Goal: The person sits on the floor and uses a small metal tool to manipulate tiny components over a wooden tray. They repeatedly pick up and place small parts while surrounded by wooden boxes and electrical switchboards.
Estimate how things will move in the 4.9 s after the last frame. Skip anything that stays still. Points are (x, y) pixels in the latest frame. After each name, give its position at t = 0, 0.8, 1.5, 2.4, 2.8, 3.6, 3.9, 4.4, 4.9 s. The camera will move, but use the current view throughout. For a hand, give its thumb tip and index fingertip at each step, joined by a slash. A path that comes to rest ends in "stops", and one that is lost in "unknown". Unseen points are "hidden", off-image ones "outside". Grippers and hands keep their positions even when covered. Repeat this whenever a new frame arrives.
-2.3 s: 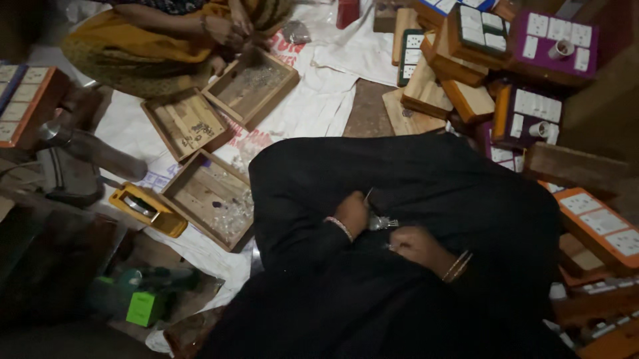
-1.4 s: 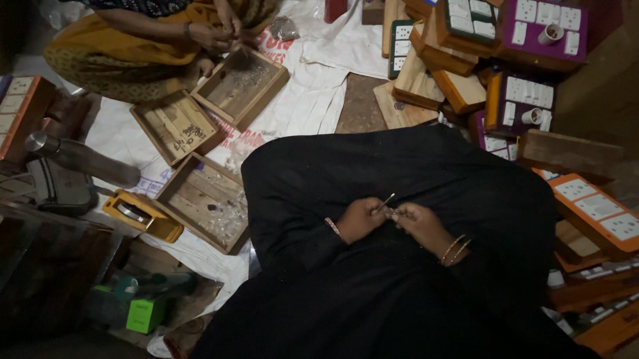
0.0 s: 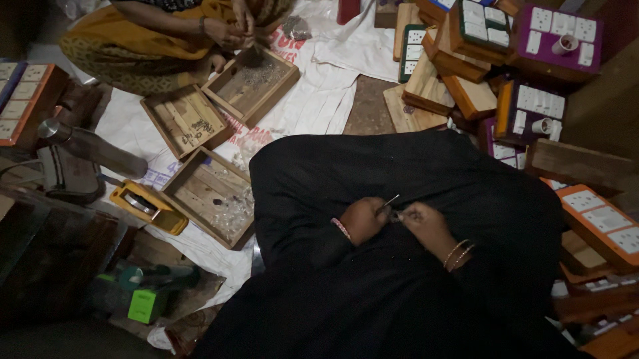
small metal screwdriver: (389, 201) (361, 183) (377, 195) (377, 208) (389, 203) (391, 205) (388, 203) (394, 208) (395, 205)
left hand: (386, 213)/(385, 213) (364, 195)/(367, 195) (377, 207)/(372, 206) (372, 220)/(367, 212) (391, 216)/(388, 218) (389, 218)/(388, 219) (389, 217)/(391, 216) (391, 224)/(390, 222) (393, 218)/(389, 218)
right hand: (405, 221)/(406, 220) (395, 251)/(377, 247) (399, 235)/(386, 239) (402, 226)/(398, 222) (401, 225)/(398, 223) (395, 224)/(395, 227) (400, 226)/(398, 227) (400, 226)/(397, 227) (404, 216)/(400, 219)

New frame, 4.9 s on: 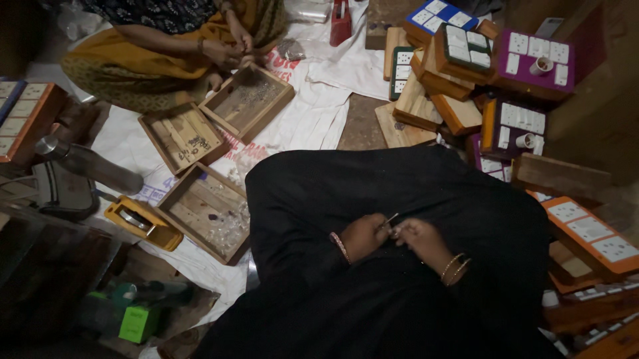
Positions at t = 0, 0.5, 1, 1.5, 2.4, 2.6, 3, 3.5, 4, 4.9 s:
small metal screwdriver: (389, 219) (396, 228) (392, 228) (400, 222) (385, 201) (396, 212) (388, 208) (387, 209) (381, 206) (279, 205)
small clear plastic component: (394, 231) (404, 226) (398, 230) (407, 220) hidden hidden hidden hidden hidden hidden
left hand: (388, 232)/(385, 232) (388, 235)/(390, 233) (387, 234)/(385, 233) (399, 224)/(396, 223) (389, 215)/(390, 208) (398, 222)/(396, 217) (390, 219)/(391, 220) (383, 221)/(381, 219) (380, 218)/(377, 218) (324, 174)/(326, 174)
right hand: (399, 230)/(395, 233) (406, 223)/(400, 225) (400, 227)/(396, 224) (401, 219)/(401, 209) (397, 236)/(397, 234) (401, 231)/(403, 229) (395, 227)/(394, 226) (397, 227)/(396, 230) (396, 220)/(396, 219) (413, 235)/(409, 228)

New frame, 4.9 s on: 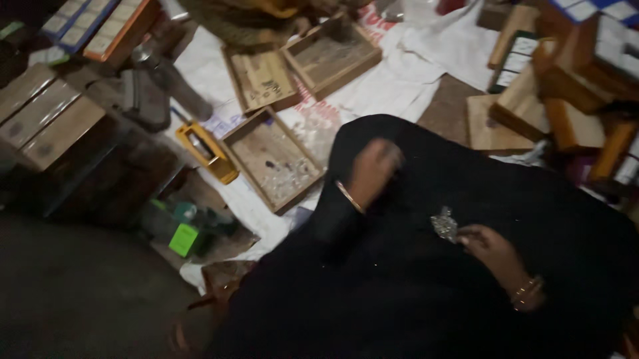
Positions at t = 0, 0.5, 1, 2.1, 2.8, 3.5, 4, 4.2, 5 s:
small metal screwdriver: (334, 170) (282, 154) hidden (442, 210) (433, 206) hidden hidden hidden (452, 217)
small clear plastic component: hidden hidden hidden hidden (443, 220) (442, 220) (440, 220) (441, 221) (456, 217)
left hand: (394, 151)/(395, 151) (284, 158)/(281, 152) (285, 169)/(275, 168) (429, 213)/(430, 202) (436, 210)/(436, 205) (435, 218)/(434, 218) (436, 221)/(434, 218) (438, 222)/(436, 218) (439, 223)/(444, 217)
right hand: (464, 240)/(461, 231) (469, 247)/(465, 244) (464, 251)/(461, 243) (451, 241)/(423, 234) (451, 223)/(444, 219) (444, 225)/(441, 223) (443, 223)/(439, 222) (442, 226)/(439, 223) (462, 216)/(456, 216)

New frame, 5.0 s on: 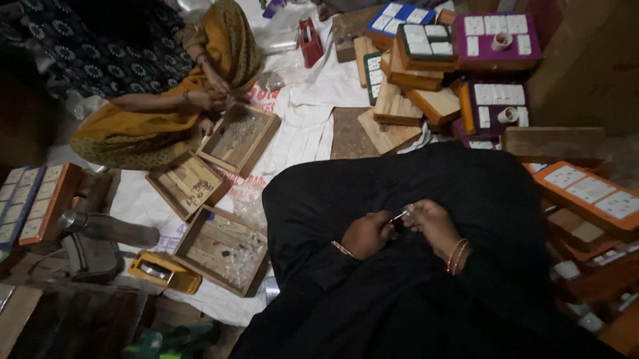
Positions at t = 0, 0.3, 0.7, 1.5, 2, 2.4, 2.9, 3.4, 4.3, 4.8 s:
small metal screwdriver: (397, 216) (394, 217) (405, 208) (401, 212) (399, 208) (394, 202) (385, 203) (385, 209) (378, 208) (375, 204)
left hand: (391, 227)/(392, 220) (388, 226)/(385, 221) (395, 218)/(393, 210) (399, 223)/(400, 224) (397, 223)/(397, 220) (392, 216)/(389, 214) (382, 218)/(384, 215) (387, 217)/(387, 215) (383, 219)/(385, 222) (377, 220)/(376, 219)
right hand: (410, 209)/(408, 212) (400, 210)/(398, 211) (403, 211)/(402, 200) (403, 230)/(406, 227) (405, 223)/(404, 222) (408, 228)/(411, 229) (408, 222)/(409, 222) (402, 232)/(399, 228) (399, 229)/(399, 223) (404, 231)/(403, 233)

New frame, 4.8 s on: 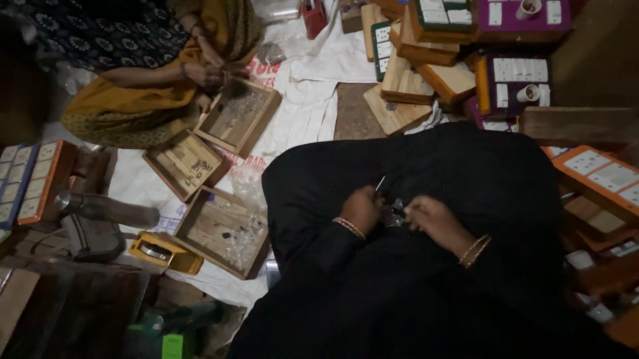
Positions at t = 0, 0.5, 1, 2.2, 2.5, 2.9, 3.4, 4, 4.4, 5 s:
small metal screwdriver: (379, 184) (404, 196) (391, 189) (394, 193) (395, 189) (398, 195) (410, 203) (417, 199) (397, 191) (405, 189)
small clear plastic component: hidden hidden (401, 209) (396, 204) (399, 203) (413, 199) (417, 200) (423, 196) hidden hidden
left hand: (381, 201)/(379, 200) (395, 205)/(392, 205) (395, 200)/(393, 203) (394, 204)/(393, 204) (393, 204)/(395, 204) (394, 201)/(395, 202) (403, 214)/(402, 212) (412, 205)/(408, 203) (394, 198)/(391, 198) (407, 202)/(407, 203)
right hand: (408, 213)/(407, 214) (399, 234)/(397, 240) (405, 207)/(401, 210) (397, 207)/(402, 207) (399, 206)/(397, 206) (416, 195)/(411, 199) (420, 196)/(417, 198) (421, 197)/(418, 190) (417, 215)/(414, 217) (415, 206)/(414, 206)

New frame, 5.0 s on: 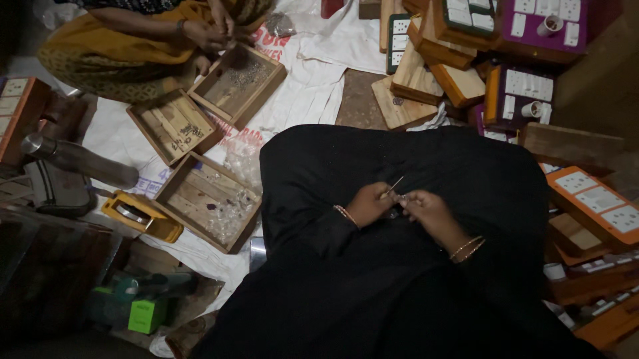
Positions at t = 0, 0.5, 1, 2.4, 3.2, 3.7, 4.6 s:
small metal screwdriver: (394, 185) (392, 182) (391, 183) (373, 168) (377, 178) (380, 184) (392, 191)
left hand: (395, 198)/(394, 199) (387, 195)/(384, 194) (388, 194)/(382, 197) (379, 187)/(380, 182) (374, 200)/(374, 197) (368, 195)/(369, 189) (389, 202)/(388, 204)
right hand: (402, 203)/(401, 203) (402, 210)/(400, 211) (404, 203)/(402, 201) (385, 229)/(376, 223) (380, 233)/(368, 235) (377, 235)/(364, 235) (397, 207)/(394, 208)

